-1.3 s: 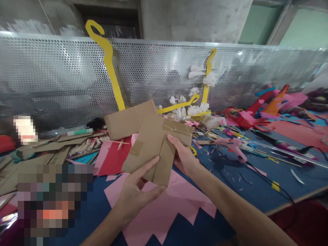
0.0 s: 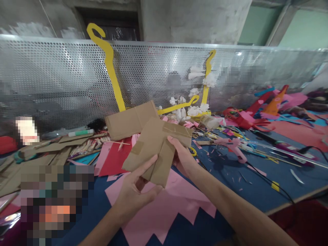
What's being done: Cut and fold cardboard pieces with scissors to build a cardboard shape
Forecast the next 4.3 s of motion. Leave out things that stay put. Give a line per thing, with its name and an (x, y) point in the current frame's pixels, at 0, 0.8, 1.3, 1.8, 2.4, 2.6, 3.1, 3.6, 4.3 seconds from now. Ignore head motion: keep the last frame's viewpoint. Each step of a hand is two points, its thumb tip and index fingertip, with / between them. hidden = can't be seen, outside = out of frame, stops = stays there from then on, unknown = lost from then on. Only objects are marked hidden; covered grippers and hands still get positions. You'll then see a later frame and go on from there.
large brown cardboard piece: (154, 148) (153, 147) (153, 147) (148, 141) (157, 132) (157, 133) (156, 136) (159, 138) (156, 137)
narrow brown cardboard strip: (163, 164) (163, 163) (163, 162) (158, 158) (161, 149) (160, 150) (157, 153) (159, 153) (156, 155)
left hand: (160, 185)/(155, 157) (161, 186)/(156, 158) (161, 185)/(156, 157) (156, 181)/(150, 154) (151, 173)/(136, 161) (158, 172)/(152, 175) (152, 168)/(152, 181) (154, 171)/(140, 149) (148, 172)/(141, 153)
right hand: (168, 137)/(166, 139) (169, 137)/(167, 136) (168, 137)/(167, 140) (158, 149)/(162, 163) (158, 151)/(167, 170) (157, 151)/(164, 173) (153, 154)/(162, 180) (153, 155)/(153, 175) (159, 150)/(161, 167)

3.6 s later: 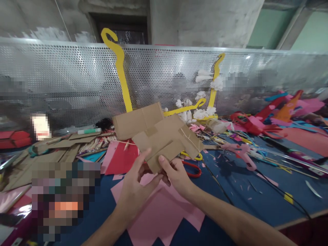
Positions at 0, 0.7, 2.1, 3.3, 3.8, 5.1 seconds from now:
narrow brown cardboard strip: (166, 155) (163, 157) (162, 161) (166, 161) (167, 162) (164, 160)
left hand: (161, 173)/(147, 150) (155, 174)/(148, 154) (153, 178)/(150, 158) stops
right hand: (161, 157)/(160, 177) (166, 152)/(168, 169) (178, 149)/(171, 164) (187, 147)/(167, 157) (193, 146)/(177, 152) (181, 149)/(176, 157)

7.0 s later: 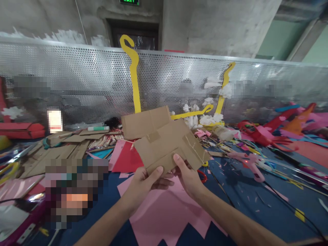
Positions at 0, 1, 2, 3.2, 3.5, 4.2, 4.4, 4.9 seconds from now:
large brown cardboard piece: (169, 146) (160, 152) (150, 171) (162, 170) (158, 167) (154, 157) (149, 169) (150, 194)
narrow brown cardboard strip: (165, 163) (172, 164) (165, 177) (176, 158) (173, 155) (147, 135) (143, 147) (141, 165)
scissors with red and yellow handles: (203, 169) (203, 169) (203, 169) (203, 169) (203, 169) (190, 164) (192, 164) (190, 143)
right hand: (175, 156)/(175, 167) (170, 159)/(169, 165) (162, 174)/(165, 182) (173, 164)/(180, 168) (173, 159)/(176, 164) (193, 169)/(190, 163) (198, 168)/(193, 163) (195, 149)/(193, 139)

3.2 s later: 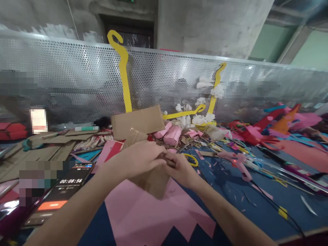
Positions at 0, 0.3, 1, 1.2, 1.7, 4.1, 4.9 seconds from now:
large brown cardboard piece: (149, 172) (144, 169) (139, 159) (133, 172) (133, 199) (144, 162) (134, 150)
narrow brown cardboard strip: (163, 159) (160, 156) (133, 136) (127, 149) (126, 168) hidden (134, 168)
scissors with red and yellow handles: (190, 161) (190, 161) (179, 165) (181, 164) (181, 144) hidden (203, 189)
left hand: (164, 159)/(161, 162) (153, 154)/(151, 159) (132, 135)/(132, 140) (129, 147)/(127, 153) (128, 163)/(124, 169) (132, 175)/(137, 175) (125, 151)/(136, 148)
right hand: (160, 165)/(168, 170) (160, 161)/(164, 165) (183, 169)/(181, 164) (188, 168)/(183, 164) (185, 149)/(183, 139) unknown

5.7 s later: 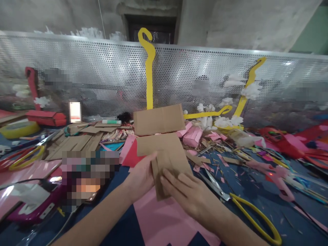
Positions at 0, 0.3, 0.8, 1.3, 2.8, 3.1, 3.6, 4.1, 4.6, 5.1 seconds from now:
right hand: (178, 190)/(163, 179) (171, 197)/(158, 184) (170, 198)/(156, 185) (168, 196)/(160, 186) (169, 197)/(168, 198) (170, 197)/(167, 197) (180, 180)/(175, 175) (176, 179)/(172, 169) (169, 193)/(162, 181) (174, 186)/(170, 164)

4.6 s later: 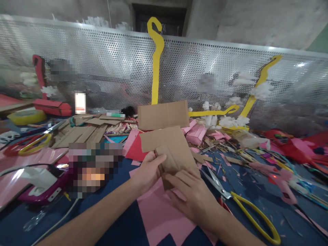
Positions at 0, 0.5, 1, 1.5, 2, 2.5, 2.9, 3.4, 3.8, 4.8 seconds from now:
large brown cardboard piece: (172, 149) (170, 147) (170, 147) (170, 146) (170, 146) (171, 146) (170, 147) (173, 149) (166, 135) (162, 132)
narrow brown cardboard strip: (168, 165) (166, 163) (165, 165) (165, 164) (165, 164) (165, 165) (164, 165) (163, 163) (160, 156) (159, 147)
scissors with red and yellow handles: (233, 196) (233, 196) (233, 196) (233, 196) (233, 196) (233, 196) (233, 196) (233, 196) (233, 196) (231, 205)
left hand: (169, 154)/(170, 150) (165, 149)/(165, 147) (166, 152)/(166, 143) (167, 153)/(167, 141) (167, 153)/(167, 141) (168, 153)/(168, 143) (169, 154)/(170, 146) (168, 154)/(168, 146) (159, 147)/(160, 141) (162, 150)/(162, 146)
right hand: (171, 186)/(165, 175) (176, 180)/(173, 159) (175, 181)/(171, 163) (176, 180)/(171, 163) (176, 180)/(171, 162) (177, 180)/(171, 162) (174, 184)/(171, 162) (231, 192)/(229, 178) (169, 176)/(168, 179) (239, 220)/(238, 201)

